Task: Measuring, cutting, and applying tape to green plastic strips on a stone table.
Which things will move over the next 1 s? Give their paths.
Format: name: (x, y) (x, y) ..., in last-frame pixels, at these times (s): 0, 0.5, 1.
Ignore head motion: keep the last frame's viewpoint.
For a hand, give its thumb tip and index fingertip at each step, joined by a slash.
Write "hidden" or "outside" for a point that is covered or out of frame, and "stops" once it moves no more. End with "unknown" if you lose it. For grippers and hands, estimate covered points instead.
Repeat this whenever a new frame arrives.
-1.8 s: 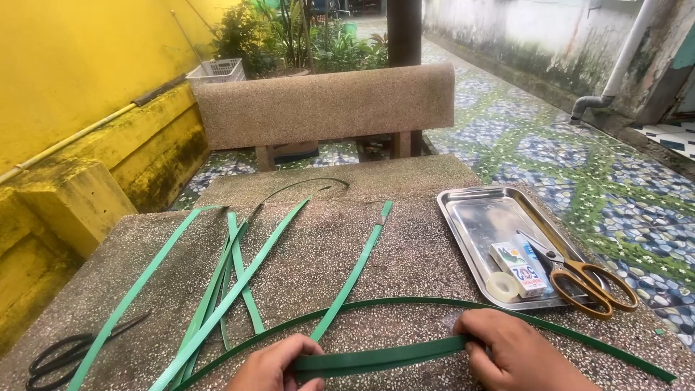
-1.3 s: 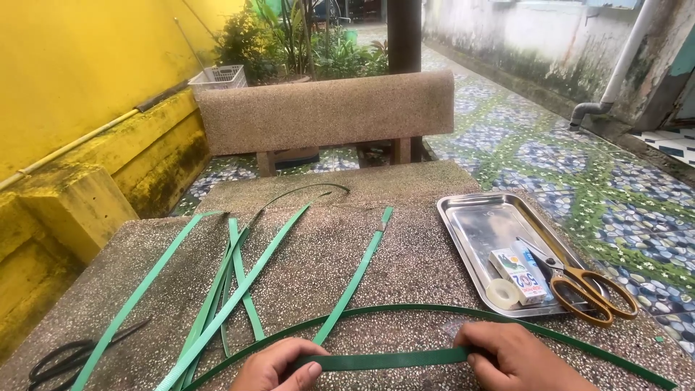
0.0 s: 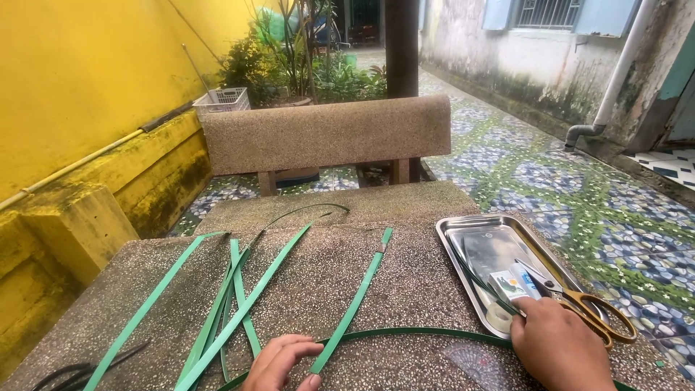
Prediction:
bunch of short green plastic strips: (485, 282) (474, 272) (474, 272)
left hand: (318, 377)/(321, 349) (274, 350)/(273, 332) (352, 345)/(331, 321)
right hand: (516, 319)/(513, 305) (498, 317)/(496, 300) (473, 330)/(464, 316)

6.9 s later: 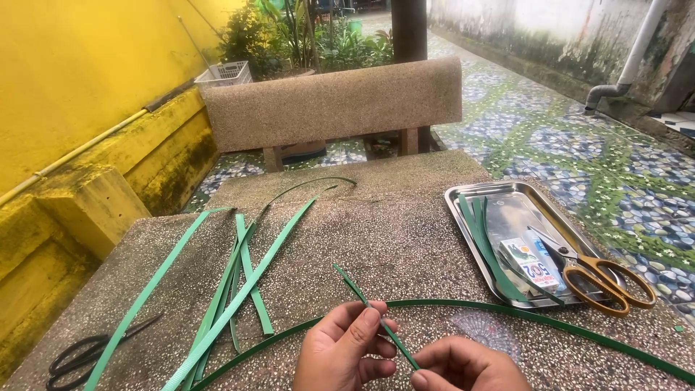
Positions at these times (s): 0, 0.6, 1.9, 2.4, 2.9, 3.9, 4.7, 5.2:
green plastic strip with metal clip: (404, 351) (413, 360) (419, 374) (416, 374) (408, 362) (406, 346) (417, 345) (424, 334)
left hand: (377, 311)/(387, 309) (404, 339)/(408, 323) (424, 385)/(427, 354) (411, 365)/(424, 344) (389, 325)/(406, 324) (414, 348)/(409, 320) (428, 372)/(430, 323) (422, 365)/(432, 339)
right hand: (411, 378)/(414, 366) (428, 363)/(420, 368) unknown

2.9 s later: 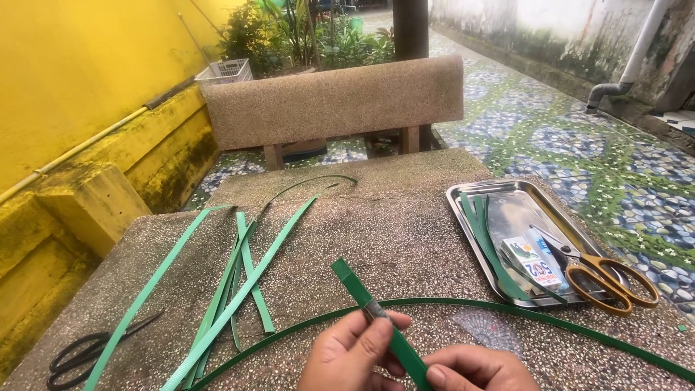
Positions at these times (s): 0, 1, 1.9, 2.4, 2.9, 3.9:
green plastic strip with metal clip: (410, 361) (408, 344) (419, 344) (426, 333) (413, 347) (365, 331)
left hand: (392, 323)/(409, 322) (416, 346)/(412, 318) (430, 370)/(432, 322) (424, 364)/(434, 338) (434, 364)/(450, 345) (374, 334)/(375, 305)

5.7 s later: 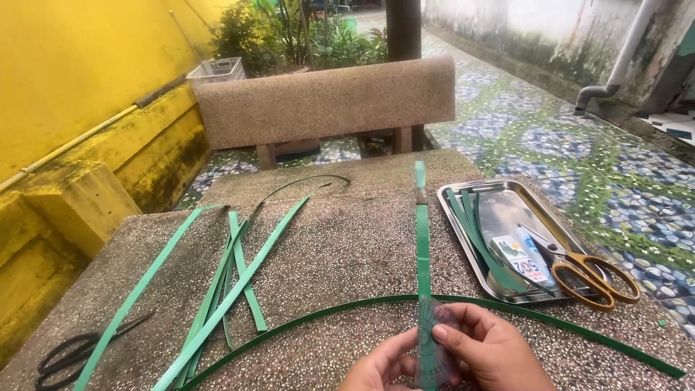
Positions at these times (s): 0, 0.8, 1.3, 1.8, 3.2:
green plastic strip with metal clip: (424, 277) (394, 273) (393, 265) (393, 263) (376, 267)
clear plastic protractor: (439, 339) (419, 353) (421, 352) (424, 353) (413, 364)
right hand: (435, 331)/(431, 319) (418, 361)/(410, 334) (415, 360)/(406, 340) (416, 361)/(406, 338) (404, 376)/(396, 356)

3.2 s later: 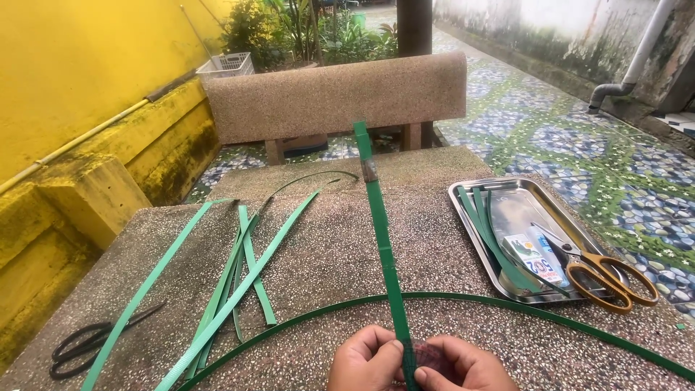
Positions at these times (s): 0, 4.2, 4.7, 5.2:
green plastic strip with metal clip: (388, 264) (441, 335) (443, 335) (433, 340)
clear plastic protractor: (426, 362) (457, 324) (459, 325) (450, 333)
right hand: (415, 374)/(407, 353) (443, 331)/(438, 319) (444, 331)/(441, 323) (433, 346)/(431, 338)

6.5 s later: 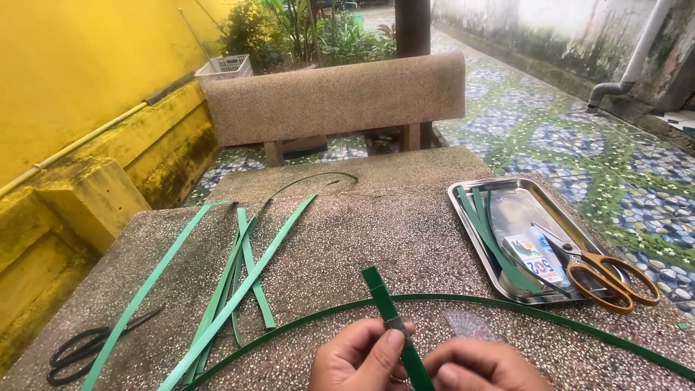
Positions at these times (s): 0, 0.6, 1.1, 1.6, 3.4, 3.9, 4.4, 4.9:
green plastic strip with metal clip: (412, 362) (406, 349) (410, 343) (411, 356) (422, 322) (437, 330) (418, 330) (400, 330)
left hand: (400, 334)/(411, 331) (404, 340)/(417, 331) (414, 353)/(423, 330) (391, 331)/(401, 317) outside/(422, 379) (420, 385)/outside (416, 370)/(438, 385) (370, 334)/(360, 324)
right hand: (435, 370)/(419, 371) (417, 381)/(419, 376) (418, 378)/(413, 368) (424, 372)/(422, 381) unknown

